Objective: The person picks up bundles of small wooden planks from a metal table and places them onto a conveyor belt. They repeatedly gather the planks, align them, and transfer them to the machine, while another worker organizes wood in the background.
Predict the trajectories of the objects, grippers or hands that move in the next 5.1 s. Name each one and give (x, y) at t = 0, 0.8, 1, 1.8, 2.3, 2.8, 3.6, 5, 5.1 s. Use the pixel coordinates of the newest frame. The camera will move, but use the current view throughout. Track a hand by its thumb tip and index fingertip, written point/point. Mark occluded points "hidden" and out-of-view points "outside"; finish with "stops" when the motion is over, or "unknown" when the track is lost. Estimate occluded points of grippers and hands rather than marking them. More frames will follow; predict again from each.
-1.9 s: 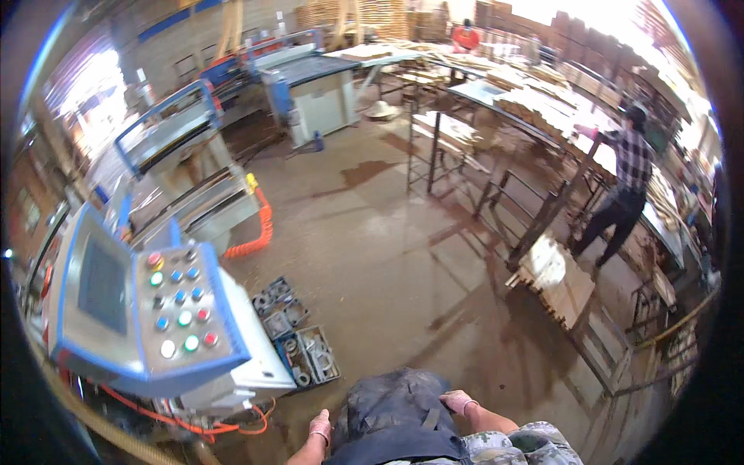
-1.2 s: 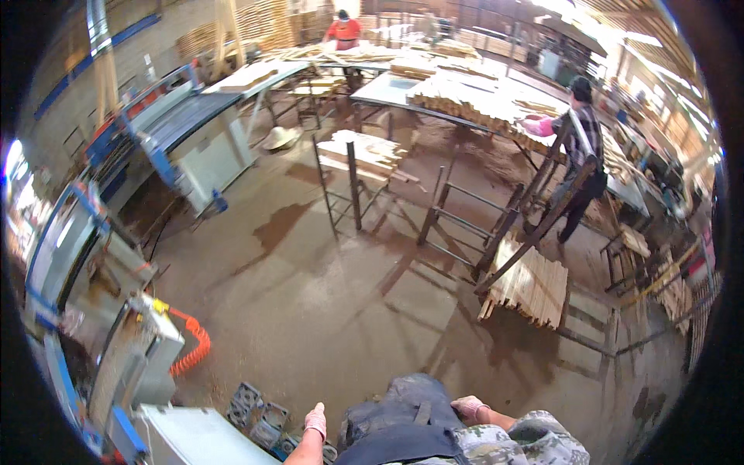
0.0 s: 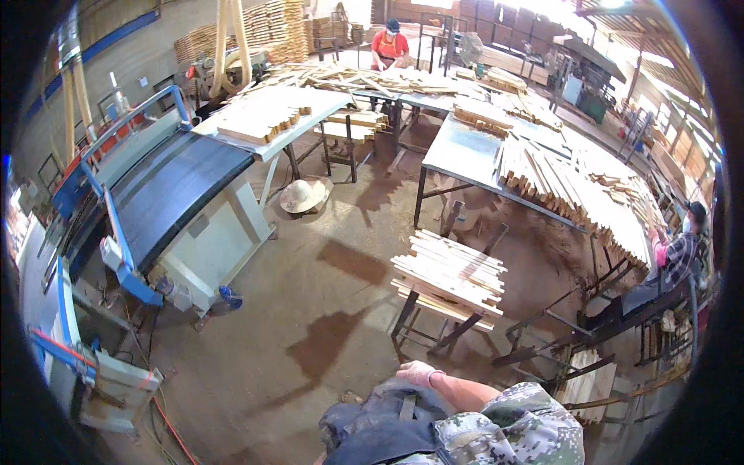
bundle of wooden planks: (263, 117) (263, 117) (263, 117) (263, 117) (250, 110) (183, 148) (155, 221) hidden hidden
left hand: (327, 439)/(330, 446) (285, 307)/(295, 315) (302, 285)/(307, 295) (239, 147)/(235, 153) (251, 140)/(236, 146) (180, 186)/(167, 195) (137, 229)/(125, 238) (371, 132)/(372, 138) (380, 130)/(381, 135)
right hand: (397, 376)/(401, 370) (360, 264)/(362, 264) (377, 250)/(377, 252) (299, 103)/(302, 103) (277, 115)/(285, 119) (216, 148)/(224, 148) (184, 181)/(186, 183) (395, 190)/(396, 199) (401, 185)/(402, 194)

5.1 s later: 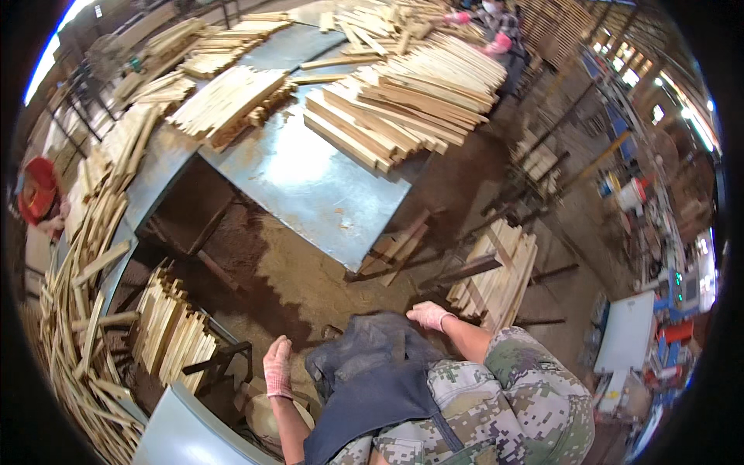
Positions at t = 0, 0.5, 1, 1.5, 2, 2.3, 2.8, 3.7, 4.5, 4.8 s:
bundle of wooden planks: (416, 107) (416, 107) (429, 102) (425, 103) (429, 99) (426, 96) (429, 96) (429, 100) (488, 166) (545, 218)
left hand: (282, 342)/(284, 336) (355, 218)/(356, 219) (413, 140)/(413, 147) (421, 130)/(419, 141) (429, 123)/(430, 138) (430, 119)/(433, 132) (433, 118)/(432, 133) (418, 108)/(389, 110) (458, 177)/(443, 144) (518, 235)/(506, 197)
right hand: (407, 323)/(412, 321) (437, 249)/(441, 251) (467, 100)/(474, 91) (454, 100)/(456, 98) (454, 102)/(455, 105) (455, 104)/(456, 104) (452, 97)/(452, 104) (437, 85)/(445, 98) (497, 175)/(503, 196) (546, 234)/(542, 251)

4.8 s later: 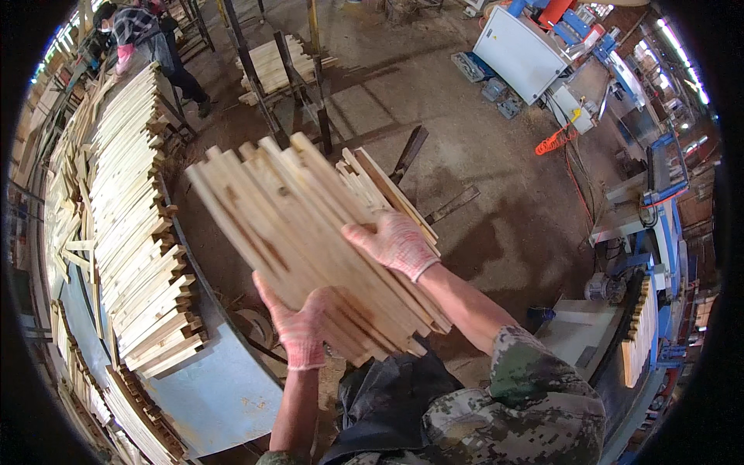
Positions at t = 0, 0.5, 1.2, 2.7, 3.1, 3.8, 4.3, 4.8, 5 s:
bundle of wooden planks: (316, 246) (377, 214) (366, 217) (379, 210) (386, 208) (368, 211) stops
bundle of wooden planks: (149, 302) (149, 302) (149, 302) (149, 302) (149, 302) (149, 302) (149, 302) (145, 287) (144, 290)
left hand: (322, 294)/(261, 271) (385, 220)/(346, 205) (385, 219)/(347, 220) (419, 257)/(402, 255) (398, 324)/(379, 323) (354, 410)/(353, 407) (210, 366)/(211, 362) (178, 318)/(181, 326) (178, 318)/(181, 325)
right hand: (346, 232)/(368, 227) (403, 189)/(417, 194) (398, 211)/(408, 195) (399, 206)/(405, 176) (411, 202)/(417, 181) (307, 286)/(302, 259) (188, 244)/(191, 216) (169, 192)/(178, 173) (163, 190)/(173, 178)

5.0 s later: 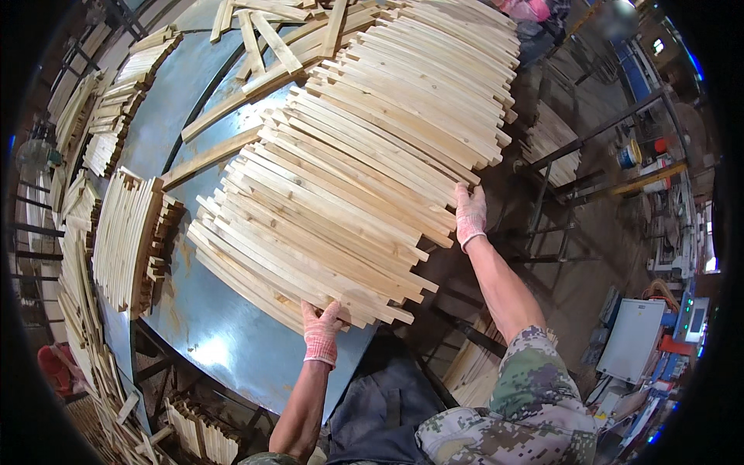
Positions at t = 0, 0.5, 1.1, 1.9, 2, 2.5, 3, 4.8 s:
bundle of wooden planks: (323, 223) (319, 225) (303, 227) (293, 215) (299, 216) (305, 229) (295, 234) outside
single wooden plank: hidden (392, 144) (400, 205) (508, 368) (485, 375) hidden hidden hidden
left hand: (335, 303)/(320, 299) (317, 305)/(298, 291) (268, 292)/(250, 287) (247, 266)/(234, 265) (255, 266)/(249, 263) (260, 282)/(248, 277) (248, 276)/(264, 282) outside
right hand: (459, 184)/(470, 181) (467, 191)/(462, 192) (454, 271)/(445, 280) (480, 413)/(483, 409) (457, 408)/(459, 403) (503, 370)/(512, 361) (374, 184)/(383, 182) outside

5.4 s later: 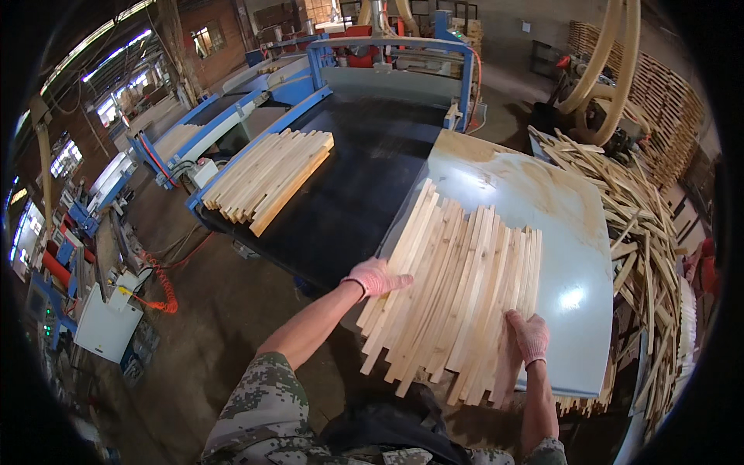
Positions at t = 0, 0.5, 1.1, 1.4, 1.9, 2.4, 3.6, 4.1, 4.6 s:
bundle of wooden planks: (453, 296) (363, 204) (336, 192) (309, 186) (309, 186) (309, 186) hidden hidden hidden
small bunch of wooden planks: hidden hidden (406, 226) (403, 228) (420, 242) (416, 244) hidden hidden hidden
left hand: (413, 281)/(389, 267) (333, 205)/(311, 188) (288, 196)/(281, 180) (227, 195)/(217, 184) (204, 180)/(190, 170) (246, 198)/(254, 198) (488, 449)/(491, 439) (572, 446)/(572, 435) outside/(587, 459)
right hand: (512, 315)/(526, 326) (413, 231)/(427, 242) (396, 224)/(405, 231) (397, 228)/(406, 240) (416, 240)/(431, 249) (412, 240)/(429, 250) outside outside outside

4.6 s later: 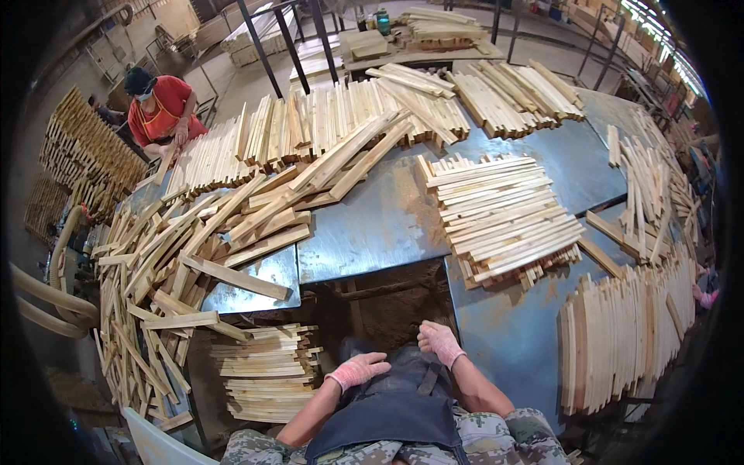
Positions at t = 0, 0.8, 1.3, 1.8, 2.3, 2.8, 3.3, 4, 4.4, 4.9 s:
bunch of loose wooden planks: (349, 157) (369, 151) (367, 151) (239, 205) (251, 189) stops
bundle of wooden planks: (343, 116) (343, 116) (343, 116) (343, 116) (343, 116) (343, 116) (343, 116) (365, 114) (366, 117) (373, 138)
left hand: (387, 364)/(381, 354) (352, 171)/(335, 166) (344, 173)/(345, 172) (230, 228)/(214, 231) (346, 174)/(335, 171) (340, 162)/(328, 167) (344, 161)/(325, 165) (350, 156)/(333, 159) (340, 170)/(323, 172) (338, 173)/(325, 180)
right hand: (420, 328)/(424, 329) (368, 182)/(374, 182) (352, 191)/(355, 190) (264, 207)/(258, 202) (438, 137)/(446, 121) (434, 124)/(441, 109) (408, 152)/(417, 131) (418, 155)/(428, 161) (420, 163)/(430, 172) (422, 171)/(434, 178)

